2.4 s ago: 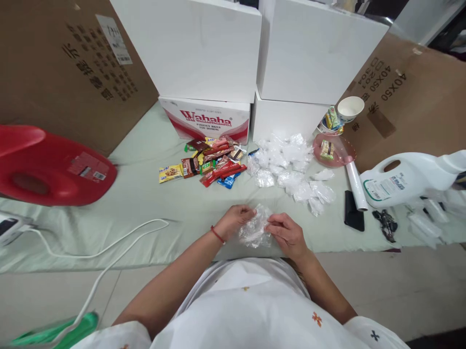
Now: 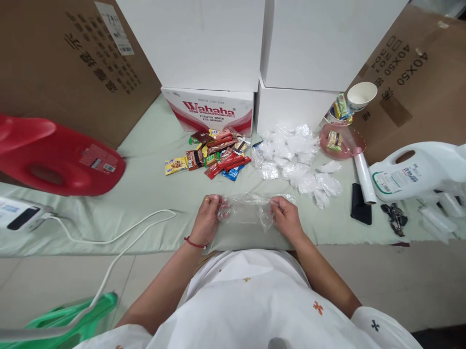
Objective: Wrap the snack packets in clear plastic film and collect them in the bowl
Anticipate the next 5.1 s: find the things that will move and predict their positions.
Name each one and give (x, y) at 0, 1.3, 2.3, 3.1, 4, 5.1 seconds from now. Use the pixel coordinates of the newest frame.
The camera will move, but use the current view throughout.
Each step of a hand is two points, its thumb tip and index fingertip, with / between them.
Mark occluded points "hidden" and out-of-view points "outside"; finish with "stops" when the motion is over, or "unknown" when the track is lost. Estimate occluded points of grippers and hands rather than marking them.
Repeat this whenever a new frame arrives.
clear plastic film sheet: (248, 209) (241, 214) (247, 213) (216, 209) stops
long red snack packets: (227, 164) (227, 164) (227, 164) (227, 164) (224, 160) (240, 205)
left hand: (220, 197)/(220, 204) (202, 205)/(200, 207) (230, 234)/(227, 205) (229, 238)/(228, 210) (229, 237)/(228, 210) (230, 237)/(225, 206)
right hand: (269, 203)/(266, 206) (266, 183)/(271, 185) (290, 207)/(291, 200) (238, 169)/(235, 164) (231, 168)/(230, 162) (245, 212)/(248, 206)

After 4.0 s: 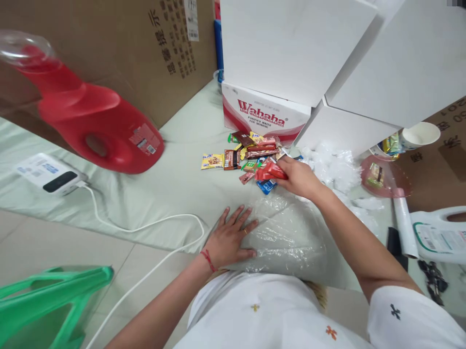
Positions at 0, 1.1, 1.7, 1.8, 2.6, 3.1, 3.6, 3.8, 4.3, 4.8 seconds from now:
clear plastic film sheet: (285, 236) (285, 236) (285, 236) (285, 236) (285, 236) (285, 236) (285, 236) (296, 238) (307, 232) (299, 223)
long red snack packets: (270, 172) (272, 221) (279, 227) (275, 232) (279, 229) stops
red and white snack stick packet: (248, 176) (248, 176) (248, 176) (248, 176) (251, 175) (264, 187) (287, 223) stops
left hand: (254, 254)/(258, 223) (256, 254)/(255, 218) (252, 263)/(254, 217) (249, 261)/(251, 216) (245, 237)/(251, 220) (244, 238)/(250, 221) (233, 251)/(246, 232) (227, 271)/(246, 264) (241, 227)/(240, 228) (269, 231)/(278, 223)
right hand: (276, 182)/(274, 175) (276, 231)/(280, 225) (286, 234)/(287, 228) (283, 236)/(284, 229) (261, 176)/(256, 176) (274, 192)/(271, 187) (310, 248)/(303, 235) (317, 284)/(308, 266) (319, 227)/(312, 228) (306, 201)/(300, 195)

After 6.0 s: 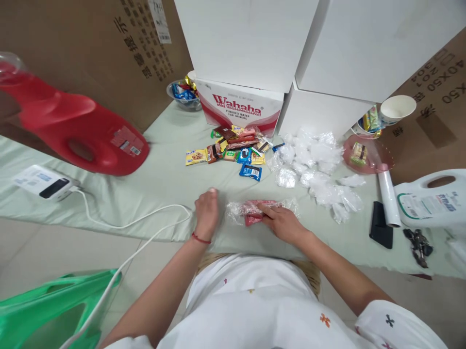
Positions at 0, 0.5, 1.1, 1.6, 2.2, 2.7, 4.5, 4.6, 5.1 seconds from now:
clear plastic film sheet: (258, 210) (269, 207) (268, 208) (260, 205) (260, 214) (276, 203) hidden hidden (366, 153)
long red snack packets: (257, 213) (263, 208) (268, 211) (260, 207) (261, 216) (277, 203) hidden hidden (367, 154)
red and white snack stick packet: (258, 207) (267, 203) (270, 205) (260, 202) (262, 209) (277, 201) hidden hidden (364, 152)
left hand: (225, 193)/(226, 198) (252, 205)/(250, 209) (256, 205)/(258, 204) (255, 204)/(250, 196) (263, 210)/(255, 210) (273, 214)/(271, 213) (235, 222)/(238, 219) stops
right hand: (265, 219)/(257, 218) (261, 217)/(252, 209) (286, 202)/(285, 206) (269, 210)/(263, 204) (265, 215)/(264, 208) (281, 214)/(278, 214) unknown

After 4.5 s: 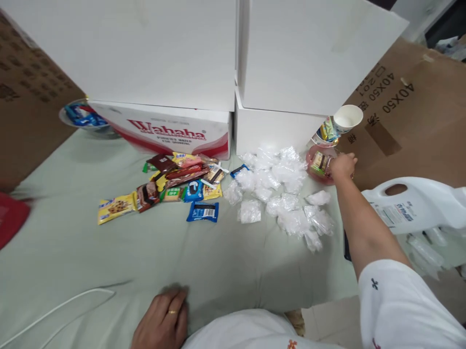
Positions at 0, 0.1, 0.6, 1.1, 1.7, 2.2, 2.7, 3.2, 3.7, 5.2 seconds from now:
clear plastic film sheet: hidden hidden (267, 180) (221, 235) (210, 253) (222, 246) (216, 264) (221, 243) (226, 263) (232, 279)
left hand: (182, 301)/(188, 293) (182, 303)/(189, 294) (176, 307)/(185, 302) (190, 250)/(192, 252) (194, 268)/(189, 266) (178, 276)/(178, 271) (176, 310)/(172, 304) (162, 274)/(157, 273) (166, 275)/(160, 259) (207, 274)/(214, 264)

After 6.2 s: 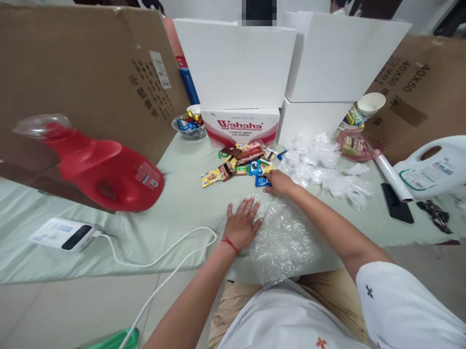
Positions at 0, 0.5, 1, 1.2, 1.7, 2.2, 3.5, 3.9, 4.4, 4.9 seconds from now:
blue snack packet: (263, 180) (279, 217) (281, 217) (281, 217) (281, 217) (281, 217) (281, 217) (281, 217) (284, 220) (281, 214)
blue cookie packet: (255, 168) (255, 168) (256, 170) (256, 171) (285, 208) (285, 214) (296, 211) (296, 211) (283, 216) (282, 210)
clear plastic film sheet: (280, 238) (280, 238) (280, 238) (280, 238) (280, 238) (280, 238) (273, 210) stops
left hand: (261, 218)/(261, 203) (262, 222)/(259, 203) (261, 222)/(259, 203) (261, 221)/(259, 203) (261, 221)/(259, 202) (254, 217)/(253, 198) (287, 225)/(299, 216) (286, 222)/(297, 214) (276, 221)/(283, 218) (248, 202)/(237, 195)
right hand: (265, 189)/(263, 176) (286, 224)/(275, 211) (251, 166)/(256, 160) (263, 172)/(262, 166) (294, 213)/(279, 204) (296, 222)/(286, 205) (287, 188)/(282, 180) (281, 193)/(277, 194) (291, 228)/(278, 210) (289, 227)/(272, 220)

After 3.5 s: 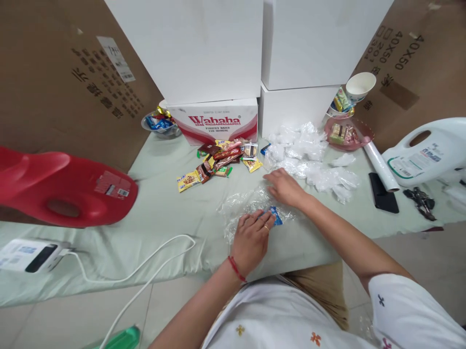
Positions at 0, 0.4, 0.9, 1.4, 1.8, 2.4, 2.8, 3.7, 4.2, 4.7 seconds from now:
blue snack packet: (275, 217) (275, 217) (264, 223) (262, 217) (267, 210) (267, 215) (271, 212) (315, 191) hidden hidden
blue cookie packet: (275, 213) (275, 213) (263, 219) (262, 213) (268, 207) (266, 211) (270, 209) (313, 188) hidden hidden
clear plastic film sheet: (256, 210) (260, 212) (261, 215) (259, 213) (271, 208) (267, 212) (271, 211) (312, 191) hidden hidden
left hand: (265, 230)/(278, 219) (266, 226)/(278, 216) (255, 225)/(263, 221) (224, 208)/(214, 199) (256, 210)/(257, 212) (266, 214)/(252, 205) (267, 212)/(268, 209) (303, 203)/(292, 198) (253, 229)/(243, 229) (250, 237)/(251, 233)
right hand: (268, 189)/(263, 179) (261, 194)/(258, 195) (272, 231)/(258, 212) (270, 230)/(253, 223) (265, 228)/(252, 224) (273, 212)/(275, 212) (278, 211)/(270, 213) (304, 203)/(297, 195) unknown

